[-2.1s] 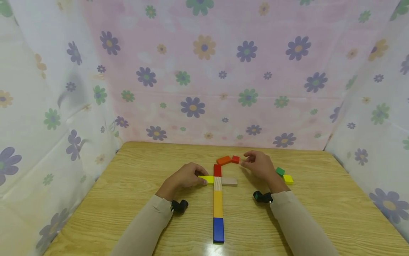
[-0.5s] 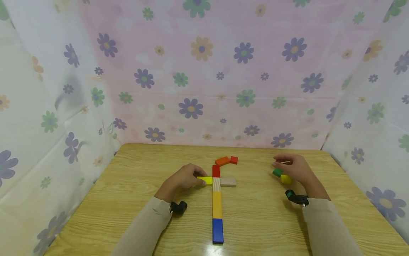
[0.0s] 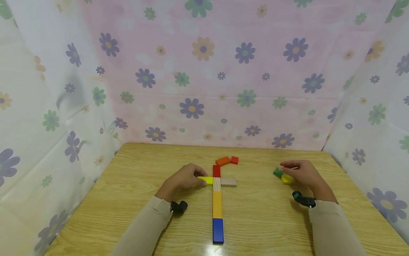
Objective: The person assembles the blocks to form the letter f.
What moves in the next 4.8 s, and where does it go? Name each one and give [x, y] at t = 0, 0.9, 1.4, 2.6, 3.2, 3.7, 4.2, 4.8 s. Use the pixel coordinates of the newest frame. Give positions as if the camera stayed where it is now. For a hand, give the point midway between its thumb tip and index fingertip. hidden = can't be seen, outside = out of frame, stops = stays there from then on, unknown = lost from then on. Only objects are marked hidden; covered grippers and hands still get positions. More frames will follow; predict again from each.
small green block: [278, 172] [277, 171] [277, 172] [265, 165] [256, 162] [250, 162] [246, 163] [243, 162]
right hand: [284, 167] [283, 170] [283, 173] [270, 166] [261, 164] [255, 164] [251, 165] [248, 164]

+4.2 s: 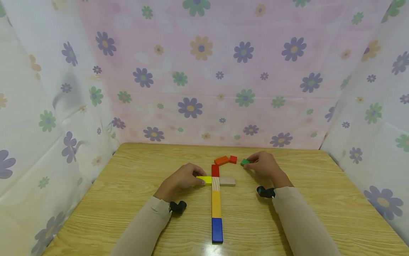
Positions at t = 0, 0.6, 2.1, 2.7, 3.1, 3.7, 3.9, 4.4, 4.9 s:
right hand: [249, 164] [247, 163] [245, 163] [245, 163] [245, 162] [249, 161] [252, 161] [258, 161] [267, 163]

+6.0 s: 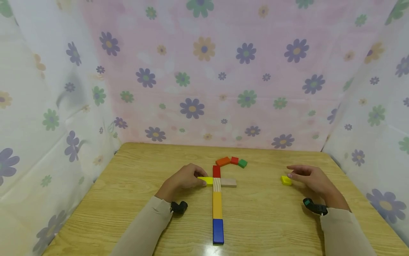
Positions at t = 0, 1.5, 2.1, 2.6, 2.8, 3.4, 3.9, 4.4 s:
small yellow square block: [286, 180] [286, 179] [286, 179] [286, 178] [284, 175] [273, 169] [265, 165] [258, 165]
right hand: [293, 172] [291, 180] [291, 180] [290, 179] [288, 176] [278, 169] [270, 165] [262, 166]

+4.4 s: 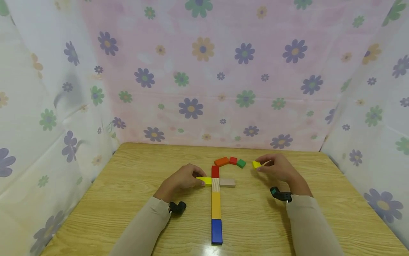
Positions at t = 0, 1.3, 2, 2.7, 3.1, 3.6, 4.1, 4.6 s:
small yellow square block: [256, 165] [249, 171] stops
right hand: [261, 166] [253, 172] [252, 172] stops

